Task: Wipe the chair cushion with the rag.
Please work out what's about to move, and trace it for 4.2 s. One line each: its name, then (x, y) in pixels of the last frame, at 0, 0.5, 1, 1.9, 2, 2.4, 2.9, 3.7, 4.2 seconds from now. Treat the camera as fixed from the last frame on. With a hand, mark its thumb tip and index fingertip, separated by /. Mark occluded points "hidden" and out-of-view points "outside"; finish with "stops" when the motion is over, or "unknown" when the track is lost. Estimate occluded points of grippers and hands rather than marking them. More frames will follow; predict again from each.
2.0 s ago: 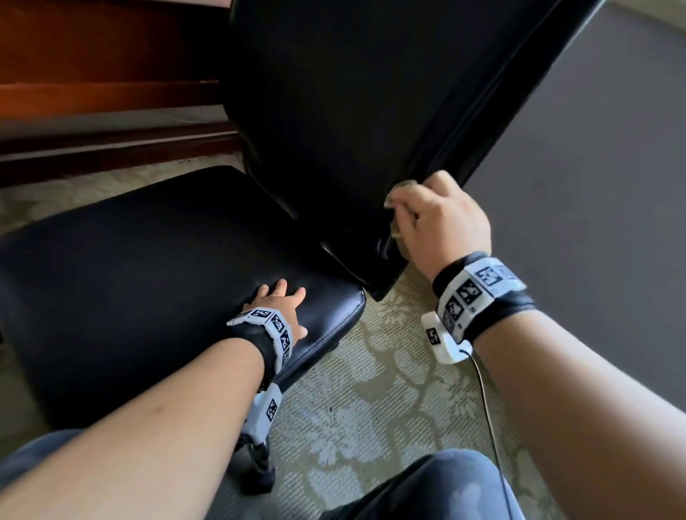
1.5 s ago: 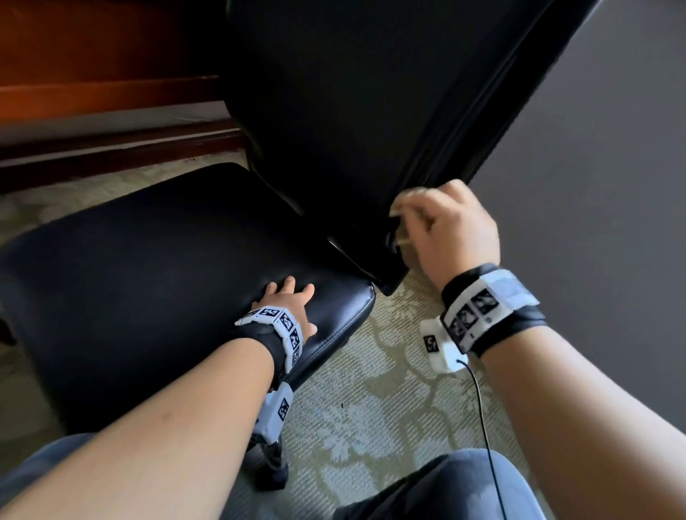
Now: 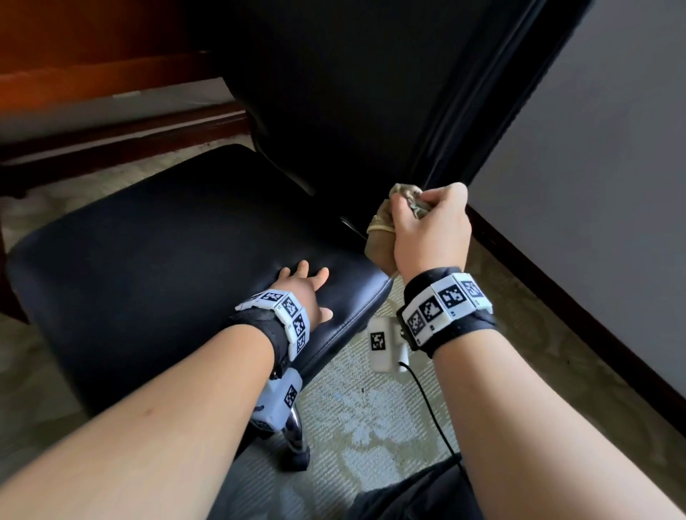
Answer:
olive-brown rag: (390, 227) (395, 261) (391, 247) (388, 237) (386, 229) (394, 203) (570, 25) (329, 176) outside
left hand: (325, 313)/(322, 270) (327, 313)/(325, 270) (328, 314)/(324, 269) (328, 312)/(324, 268) (328, 312)/(324, 268) (326, 310)/(324, 269) (319, 283)/(311, 253) (308, 169)/(293, 152) outside
right hand: (403, 196)/(426, 203) (400, 234)/(404, 257) (397, 241)/(390, 239) (394, 246)/(394, 237) (391, 240)/(391, 229) (396, 211)/(388, 200) (541, 72)/(522, 57) (339, 194)/(330, 161) outside

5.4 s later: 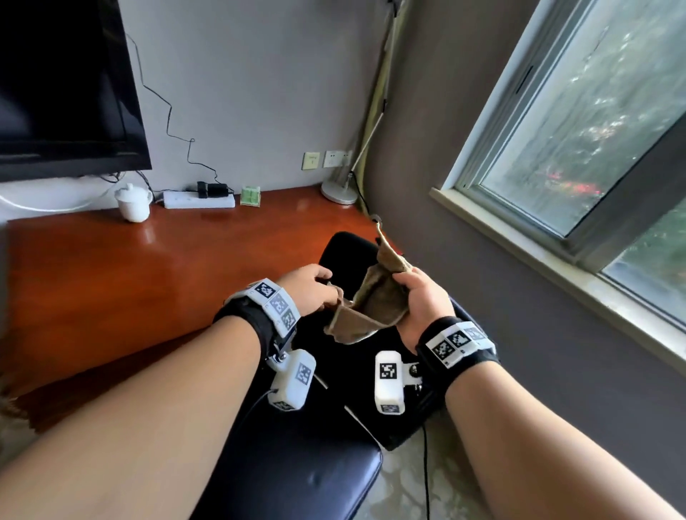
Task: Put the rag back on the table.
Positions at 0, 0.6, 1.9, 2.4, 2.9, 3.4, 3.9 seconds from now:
olive-brown rag: (373, 295) (462, 326) (46, 275) (50, 234) (73, 299) (88, 303) (93, 309)
left hand: (340, 297)/(338, 281) (454, 345)/(454, 311) outside outside (17, 317)/(10, 310) (47, 293)/(41, 290) (40, 315)/(16, 324)
right hand: (395, 280)/(388, 267) (484, 274)/(465, 277) (146, 247)/(138, 247) (157, 211)/(149, 209) (156, 300)/(152, 302) (171, 292)/(168, 297) (161, 318)/(172, 319)

